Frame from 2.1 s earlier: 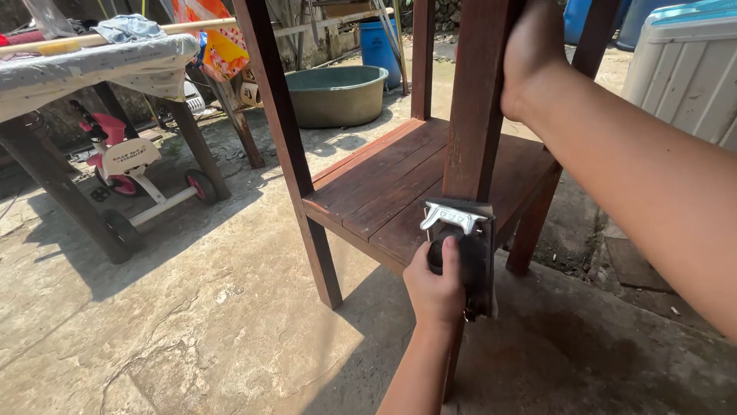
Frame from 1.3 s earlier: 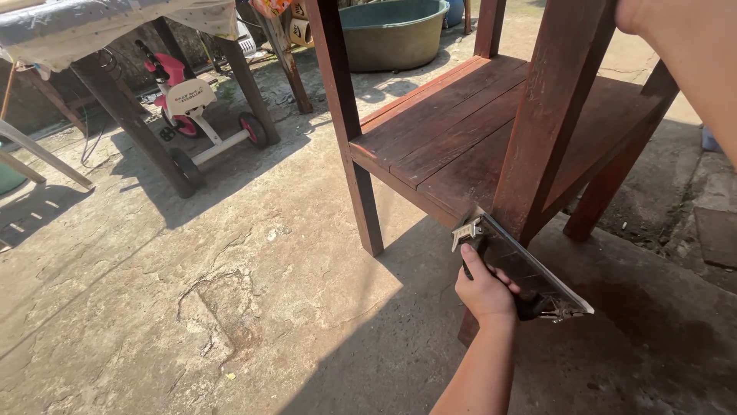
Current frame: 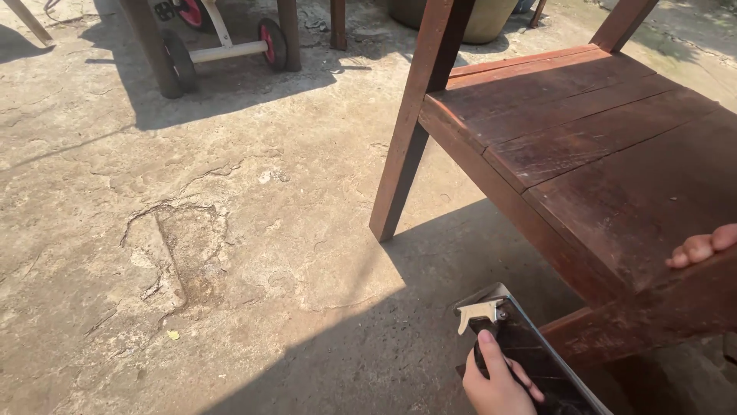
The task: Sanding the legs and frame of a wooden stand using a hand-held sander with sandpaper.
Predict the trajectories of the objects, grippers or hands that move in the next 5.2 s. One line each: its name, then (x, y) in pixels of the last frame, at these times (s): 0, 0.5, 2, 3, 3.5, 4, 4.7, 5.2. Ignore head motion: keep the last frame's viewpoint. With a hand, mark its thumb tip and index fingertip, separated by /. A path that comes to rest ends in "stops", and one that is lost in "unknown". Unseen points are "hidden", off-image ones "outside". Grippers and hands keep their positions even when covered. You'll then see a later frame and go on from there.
black hand sander with metal clamps: (530, 363) hidden (582, 292) (516, 235) (492, 200) (490, 195) (553, 270) (573, 298)
right hand: (675, 264)/(656, 264) (547, 293)/(540, 282) outside/(735, 199) outside/(720, 194) outside/(719, 203) outside outside/(722, 198) outside/(713, 192)

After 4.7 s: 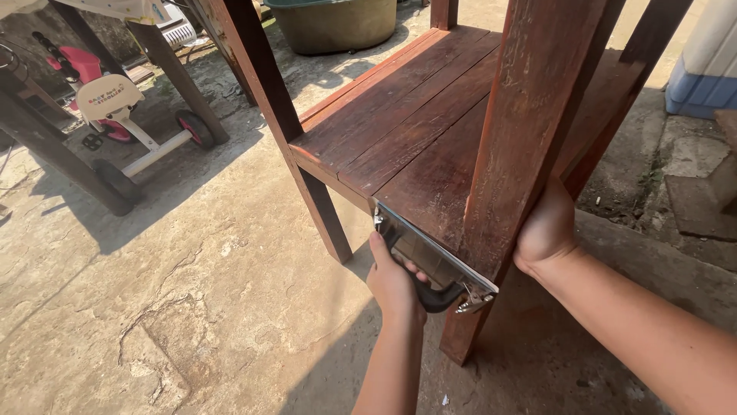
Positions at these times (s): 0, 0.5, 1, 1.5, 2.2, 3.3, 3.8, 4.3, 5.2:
black hand sander with metal clamps: (428, 263) (450, 279) (437, 265) (423, 251) (406, 237) (407, 227) (400, 233) (417, 246) (457, 277)
left hand: (367, 233)/(395, 257) (380, 240)/(409, 265) (374, 235)/(405, 259) (363, 223)/(394, 247) (352, 213)/(379, 236) (353, 205)/(382, 226) (346, 209)/(373, 233) (349, 216)/(381, 239) (433, 255)/(437, 268)
right hand: (527, 164)/(494, 169) (526, 161)/(496, 162) (525, 164)/(495, 170) (519, 164)/(487, 174) (530, 151)/(496, 159) (525, 157)/(490, 167) (522, 166)/(490, 180) (547, 175)/(517, 193) (593, 196)/(569, 225)

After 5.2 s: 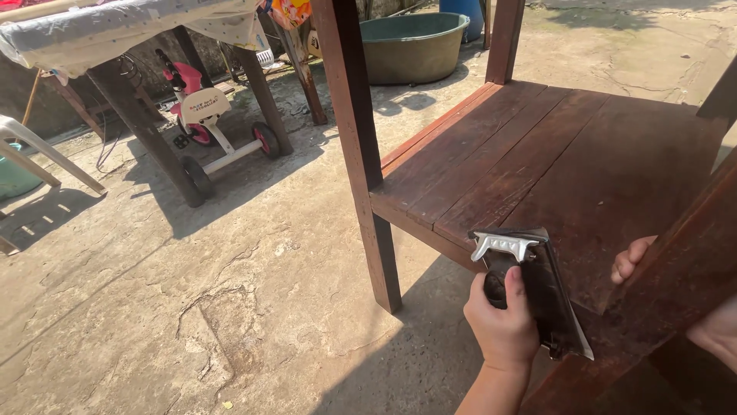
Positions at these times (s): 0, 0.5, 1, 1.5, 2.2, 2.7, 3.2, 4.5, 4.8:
black hand sander with metal clamps: (536, 290) (411, 242) (555, 316) (405, 228) (424, 239) (502, 351) (446, 361) (595, 316) (606, 331)
left hand: (516, 267)/(515, 280) (374, 216)/(396, 238) (533, 288)/(537, 303) (371, 206)/(390, 228) (378, 213)/(402, 234) (449, 322)/(471, 340) (462, 341)/(466, 349) unknown
right hand: (674, 239)/(645, 265) (694, 270)/(660, 276) (687, 273)/(655, 277) (695, 252)/(660, 271) (702, 272)/(669, 274) (685, 257)/(659, 264) unknown

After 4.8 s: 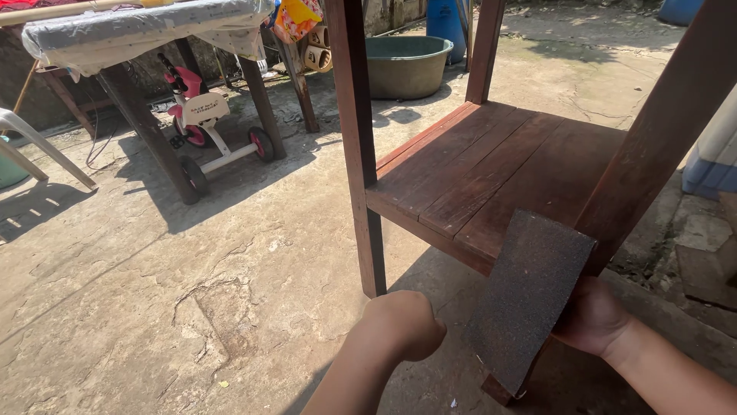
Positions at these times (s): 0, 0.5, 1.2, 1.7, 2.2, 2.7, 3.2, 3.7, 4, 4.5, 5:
black hand sander with metal clamps: (530, 300) (467, 257) (434, 357) (425, 358) (508, 370) (491, 334) (477, 328) (470, 341) (402, 328) (430, 321) (412, 253)
left hand: (437, 322)/(416, 328) (353, 137)/(314, 148) (362, 118)/(349, 121) (367, 262)/(355, 267) (445, 305)/(452, 313) (442, 297)/(450, 304) (445, 301)/(444, 307) (467, 325)/(437, 322) (399, 320)/(374, 326) (353, 231)/(317, 245) (359, 107)/(351, 102)
right hand: (557, 270)/(527, 270) (455, 277)/(459, 276) (452, 374)/(448, 372) (445, 385)/(433, 358) (490, 353)/(495, 359) (471, 346)/(480, 348) (461, 351)/(476, 344) (456, 381)/(467, 356) (432, 329)/(454, 310) (424, 296)/(429, 310) (375, 273)/(403, 277)

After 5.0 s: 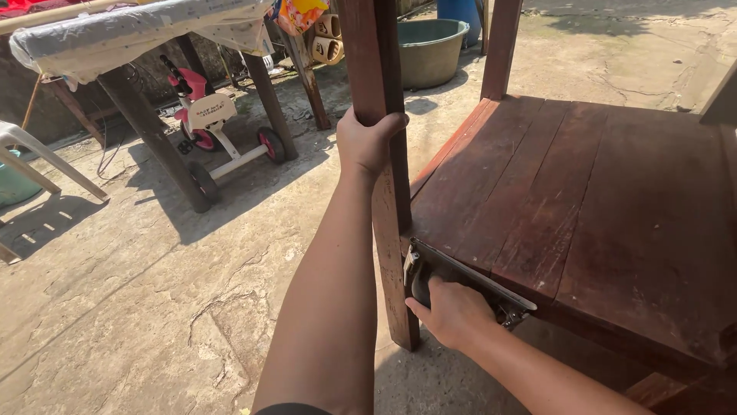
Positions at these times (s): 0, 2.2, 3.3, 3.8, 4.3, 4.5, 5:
black hand sander with metal clamps: (466, 288) hidden (565, 342) (569, 337) (592, 347) (487, 295) (474, 285)

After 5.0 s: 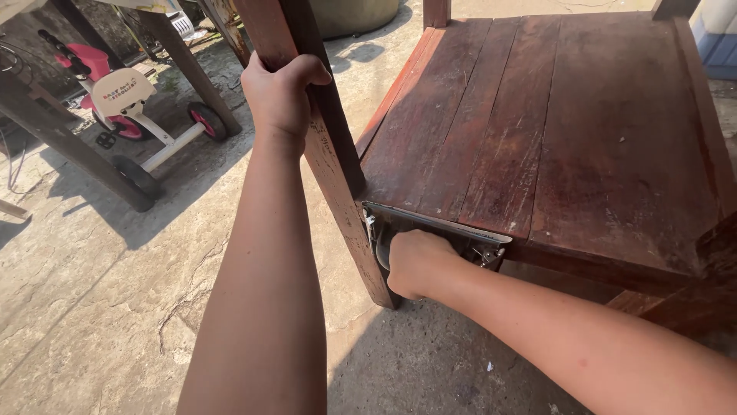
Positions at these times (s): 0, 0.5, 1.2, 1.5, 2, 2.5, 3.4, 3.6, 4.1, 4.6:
black hand sander with metal clamps: (432, 240) (415, 237) (491, 261) (441, 241) (479, 249) (421, 212) (637, 232) (561, 260) (564, 271) (641, 244)
left hand: (320, 67)/(305, 53) (319, 70)/(306, 55) (310, 77)/(295, 60) (308, 75)/(295, 58) (314, 73)/(301, 59) (336, 125)/(308, 108) (623, 195)/(549, 203) (570, 236)/(524, 242) (567, 259)/(545, 260) (649, 243)/(623, 252)
right hand: (443, 288)/(447, 288) (411, 282)/(419, 285) (456, 294)/(455, 288) (426, 281)/(434, 286) (448, 287)/(452, 286) (412, 263)/(417, 267) (663, 298)/(611, 268) outside outside outside

